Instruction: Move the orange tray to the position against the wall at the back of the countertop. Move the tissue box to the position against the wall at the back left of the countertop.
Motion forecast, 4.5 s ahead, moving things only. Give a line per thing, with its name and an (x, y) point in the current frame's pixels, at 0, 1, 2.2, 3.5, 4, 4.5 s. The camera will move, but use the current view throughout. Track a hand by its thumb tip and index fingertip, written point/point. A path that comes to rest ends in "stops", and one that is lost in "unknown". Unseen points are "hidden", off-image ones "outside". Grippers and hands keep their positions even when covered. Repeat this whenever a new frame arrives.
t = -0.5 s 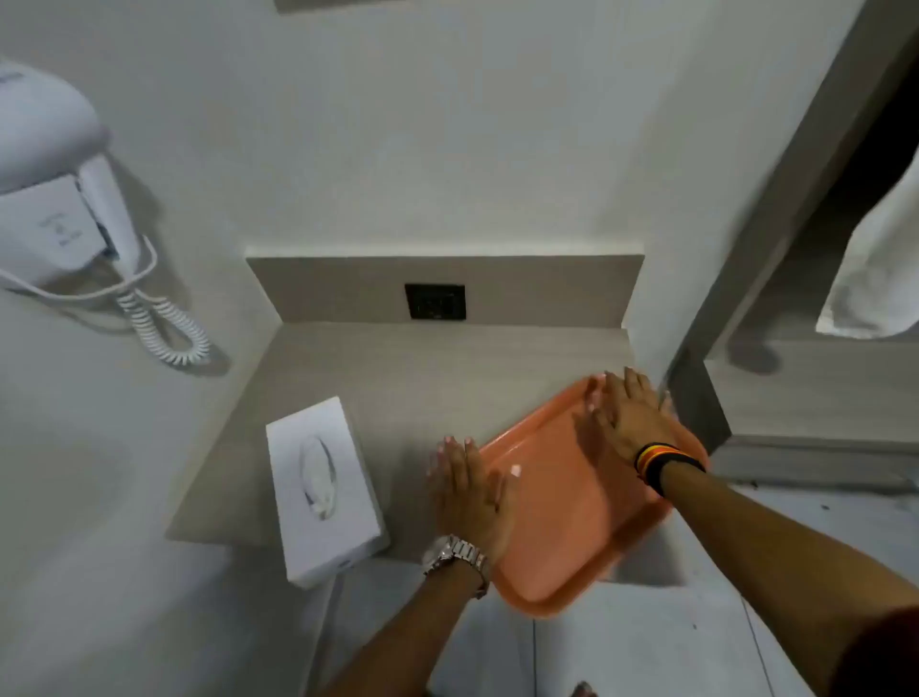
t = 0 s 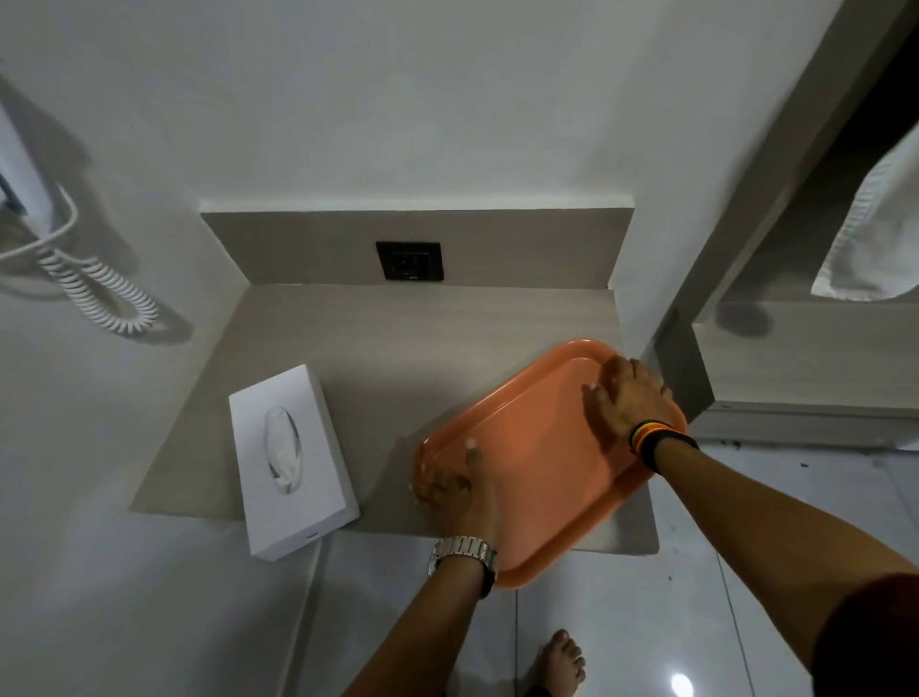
orange plastic tray: (543, 460) (465, 350) (458, 334) stops
white tissue box: (290, 460) (290, 460) (290, 460) (291, 451) (251, 346) (253, 340)
left hand: (470, 439)/(426, 455) (379, 291)/(350, 297) (410, 401)/(380, 369) (241, 458)/(251, 464) (204, 335)/(217, 354) (214, 329)/(221, 347)
right hand: (592, 385)/(615, 369) (542, 324)/(562, 323) (484, 410)/(508, 372) (306, 458)/(328, 416) (262, 351)/(273, 325) (262, 345)/(278, 323)

